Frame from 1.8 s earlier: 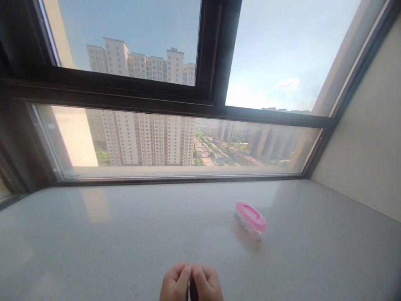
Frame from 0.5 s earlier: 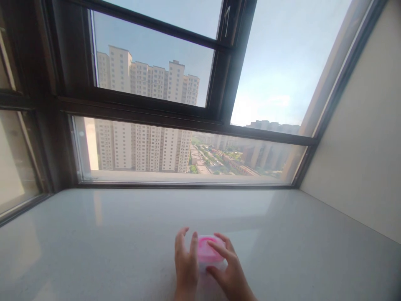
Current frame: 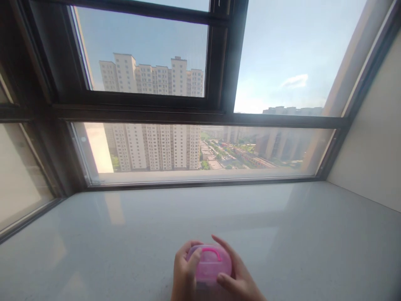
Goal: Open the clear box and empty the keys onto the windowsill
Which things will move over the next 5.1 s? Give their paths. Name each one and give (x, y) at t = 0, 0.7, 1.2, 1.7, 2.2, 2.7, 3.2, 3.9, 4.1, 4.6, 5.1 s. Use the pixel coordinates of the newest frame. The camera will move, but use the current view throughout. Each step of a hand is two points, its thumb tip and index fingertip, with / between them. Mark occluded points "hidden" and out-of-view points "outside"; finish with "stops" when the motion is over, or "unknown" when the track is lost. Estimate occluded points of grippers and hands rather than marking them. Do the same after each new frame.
clear plastic box with pink handle: (209, 268) (218, 250) (217, 249) (218, 248) (216, 249) (212, 251) (216, 249) (220, 262) (221, 264) (217, 265) (214, 263)
pink oval tray: (209, 263) (218, 247) (217, 244) (218, 243) (216, 244) (212, 248) (216, 246) (217, 253) (219, 256) (215, 258) (213, 257)
left hand: (201, 246)/(203, 248) (211, 246)/(215, 268) (218, 253)/(216, 272) (218, 254)/(216, 274) (212, 252)/(211, 271) (205, 255)/(203, 271) (206, 256)/(207, 263) (207, 248)/(206, 270) (207, 251)/(201, 257) (199, 243)/(198, 238) (201, 242)/(200, 247)
right hand: (218, 279)/(214, 237) (222, 250)/(221, 237) (223, 247)/(221, 237) (221, 249)/(221, 237) (217, 261)/(218, 239) (216, 269)/(213, 244) (216, 262)/(217, 241) (239, 236)/(225, 237) (239, 235)/(227, 241) (228, 254)/(221, 233) (224, 249)/(234, 255)

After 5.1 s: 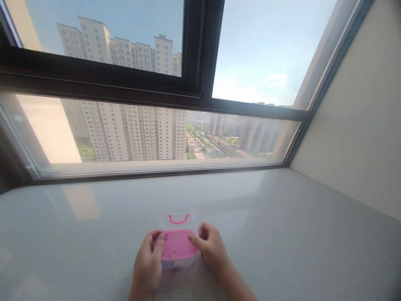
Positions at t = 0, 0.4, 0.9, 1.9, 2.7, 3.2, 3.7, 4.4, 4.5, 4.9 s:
clear plastic box with pink handle: (177, 250) (177, 251) (177, 251) (179, 254) (178, 254) (180, 254) (180, 253) (169, 242) stops
pink oval tray: (177, 245) (176, 246) (177, 245) (182, 239) (182, 242) (182, 234) (183, 231) (205, 219) (194, 228) (177, 249)
bunch of metal keys and clips: hidden hidden hidden (178, 256) (184, 256) (180, 253) (180, 253) (169, 245) stops
left hand: (166, 232)/(166, 236) (168, 234)/(166, 237) (168, 234)/(167, 239) (168, 232)/(169, 236) (168, 236)/(168, 238) (168, 234)/(170, 238) (167, 239)/(169, 236) (153, 234)/(154, 230) (150, 234)/(152, 230) (150, 232)/(152, 228)
right hand: (190, 235)/(200, 240) (194, 233)/(196, 241) (196, 231)/(194, 239) (199, 227)/(198, 235) (197, 229)/(194, 226) (201, 228)/(198, 229) (204, 227)/(202, 227) (215, 220)/(216, 217) (206, 225)/(206, 222) (193, 233)/(189, 222)

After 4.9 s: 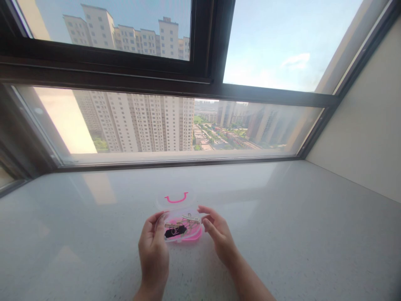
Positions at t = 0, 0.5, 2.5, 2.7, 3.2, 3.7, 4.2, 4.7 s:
clear plastic box with pink handle: (180, 226) (206, 206) (185, 219) (187, 217) (187, 215) (187, 215) (199, 204) (206, 202)
pink oval tray: (188, 233) (186, 230) (188, 264) stops
bunch of metal keys and clips: (180, 227) (205, 206) (183, 217) (184, 219) (190, 225) stops
left hand: (163, 217)/(164, 213) (185, 225)/(182, 214) (186, 235)/(181, 215) (186, 235)/(182, 215) (185, 241)/(188, 224) (183, 243)/(192, 235) (185, 237)/(182, 221) (182, 227)/(179, 214)
right hand: (204, 219)/(199, 210) (219, 205)/(213, 200) (202, 232)/(191, 214) (202, 229)/(193, 212) (205, 229)/(193, 213) (204, 227)/(194, 213) (207, 215)/(211, 199) (213, 206)/(214, 207)

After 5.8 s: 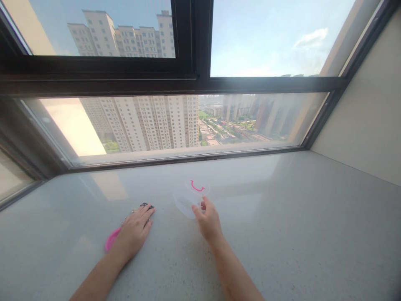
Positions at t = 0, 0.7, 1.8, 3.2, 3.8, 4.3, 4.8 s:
clear plastic box with pink handle: (190, 201) (174, 207) (176, 203) (156, 196) (152, 195) stops
pink oval tray: (117, 241) (98, 255) stops
bunch of metal keys and clips: (145, 208) (141, 213) (138, 220) (138, 220) (133, 215) stops
left hand: (152, 220)/(155, 210) (135, 212)/(139, 209) (135, 235)/(132, 218) (147, 199)/(160, 185) (141, 243)/(148, 223) (139, 218)/(134, 206) (134, 212)/(137, 209)
right hand: (195, 205)/(201, 196) (190, 208)/(192, 194) (191, 210)/(190, 198) (197, 208)/(196, 199) (196, 209)/(196, 200) (195, 209)/(195, 203) (195, 209)/(194, 204)

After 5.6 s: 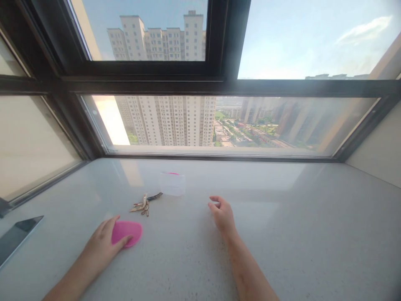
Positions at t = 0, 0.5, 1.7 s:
left hand: (127, 231)/(121, 217) (127, 226)/(130, 219) (163, 239)/(157, 247)
right hand: (210, 203)/(209, 199) (210, 203)/(209, 199) (200, 209)/(202, 216)

